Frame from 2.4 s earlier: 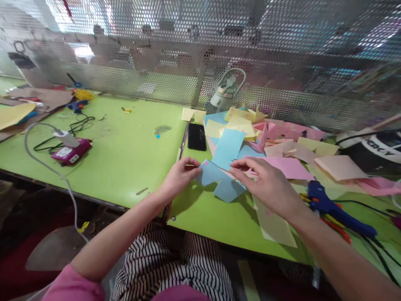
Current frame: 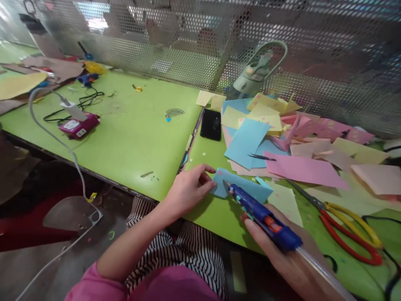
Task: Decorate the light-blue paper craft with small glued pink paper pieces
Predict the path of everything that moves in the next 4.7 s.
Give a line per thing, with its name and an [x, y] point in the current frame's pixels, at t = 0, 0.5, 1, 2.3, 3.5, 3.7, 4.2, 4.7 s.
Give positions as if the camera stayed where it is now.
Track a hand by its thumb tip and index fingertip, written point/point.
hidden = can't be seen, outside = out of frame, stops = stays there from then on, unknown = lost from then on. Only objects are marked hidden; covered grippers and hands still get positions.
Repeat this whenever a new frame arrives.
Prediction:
light-blue paper glasses craft: [241, 186] [239, 185] [240, 185] [241, 185] [241, 185] [241, 186] [238, 186] [240, 195]
blue hot glue gun: [266, 220] [263, 222] [263, 221] [260, 221] [265, 221] [323, 251] [383, 224] [371, 228]
left hand: [213, 182]/[214, 174] [214, 182]/[215, 175] [214, 182]/[216, 175] [214, 182]/[216, 174] [214, 182]/[215, 174] [214, 182]/[215, 174] [214, 181]/[209, 173] [218, 189]/[211, 176]
right hand: [245, 216]/[245, 214] [244, 218]/[244, 220] [241, 216]/[246, 220] [237, 215]/[252, 226] [242, 218]/[249, 223] [278, 227]/[287, 232] [369, 226]/[374, 223] [316, 224]/[302, 223]

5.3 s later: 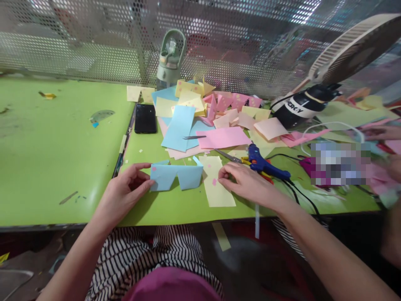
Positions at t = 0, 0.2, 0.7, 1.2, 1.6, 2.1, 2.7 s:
light-blue paper glasses craft: [177, 176] [178, 176] [173, 166] [169, 166] [169, 166] [171, 166] [173, 168]
small pink paper piece: [220, 178] [223, 175] [174, 173] [158, 173] stops
left hand: [154, 180]/[151, 168] [154, 179]/[152, 167] [152, 175]/[153, 162] [150, 176]/[147, 170] [149, 176]/[142, 153] [151, 178]/[146, 153] [150, 177]/[145, 153]
right hand: [220, 177]/[223, 182] [221, 171]/[224, 175] [176, 172]/[180, 178] [157, 172]/[162, 176] [157, 174]/[163, 179] [157, 173]/[163, 178] [165, 181]/[171, 180]

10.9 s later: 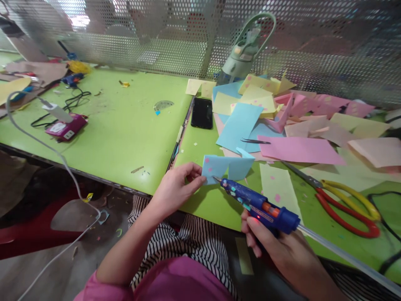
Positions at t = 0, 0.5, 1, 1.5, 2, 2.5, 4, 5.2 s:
light-blue paper glasses craft: [227, 167] [227, 167] [228, 168] [227, 167] [227, 167] [226, 167] [234, 174] [233, 169]
blue hot glue gun: [262, 208] [270, 211] [265, 210] [260, 208] [260, 208] [259, 208] [336, 198] [339, 202]
small pink paper piece: [210, 169] [210, 169] [209, 168] [209, 168] [209, 168] [209, 168] [221, 182] hidden
left hand: [204, 177]/[204, 178] [204, 177]/[203, 178] [203, 177]/[202, 177] [204, 177]/[203, 177] [204, 177]/[204, 177] [203, 177]/[203, 177] [209, 182]/[209, 168] [211, 179]/[208, 157]

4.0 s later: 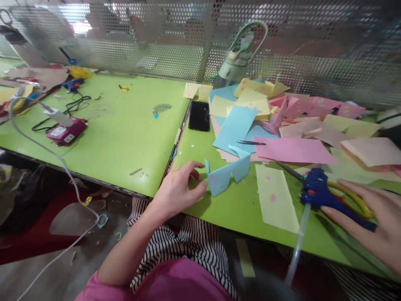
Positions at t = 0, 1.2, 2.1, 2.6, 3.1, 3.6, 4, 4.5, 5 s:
light-blue paper glasses craft: [229, 174] [229, 170] [229, 169] [228, 168] [227, 168] [225, 166] [234, 164] [236, 163] [212, 156]
small pink paper piece: [217, 182] hidden [213, 176] [212, 175] [212, 174] [212, 173] [211, 172] hidden hidden
small pink paper piece: [268, 177] [270, 181] [219, 183] [217, 182] [217, 181] [216, 188] [216, 194] stops
left hand: [205, 182]/[206, 169] [208, 179]/[205, 159] [205, 179]/[204, 154] [204, 179]/[204, 154] [204, 179]/[204, 155] [204, 178]/[204, 154] [208, 177]/[205, 152] [225, 179]/[205, 146] [198, 164]/[195, 138]
right hand: [321, 199]/[327, 184] [272, 180]/[273, 184] [220, 182]/[224, 188] [219, 181]/[223, 186] [220, 179]/[222, 183] [218, 177]/[219, 184] [235, 183]/[233, 190] [226, 182]/[225, 184] [250, 195]/[248, 195]

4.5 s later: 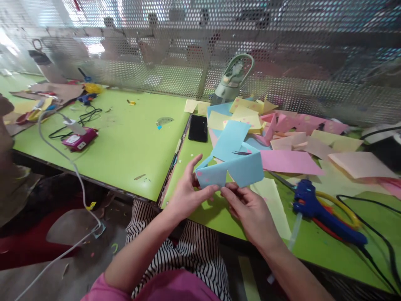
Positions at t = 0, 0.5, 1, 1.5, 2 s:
light-blue paper glasses craft: [229, 171] [209, 164] [201, 160] stops
left hand: [219, 184]/[202, 155] [196, 171]/[193, 148] [181, 167]/[178, 150] [181, 172]/[179, 152] [184, 177]/[179, 156]
right hand: [220, 187]/[220, 190] [242, 200]/[241, 201] [212, 195]/[209, 195] [219, 193]/[221, 198] [278, 190]/[279, 195]

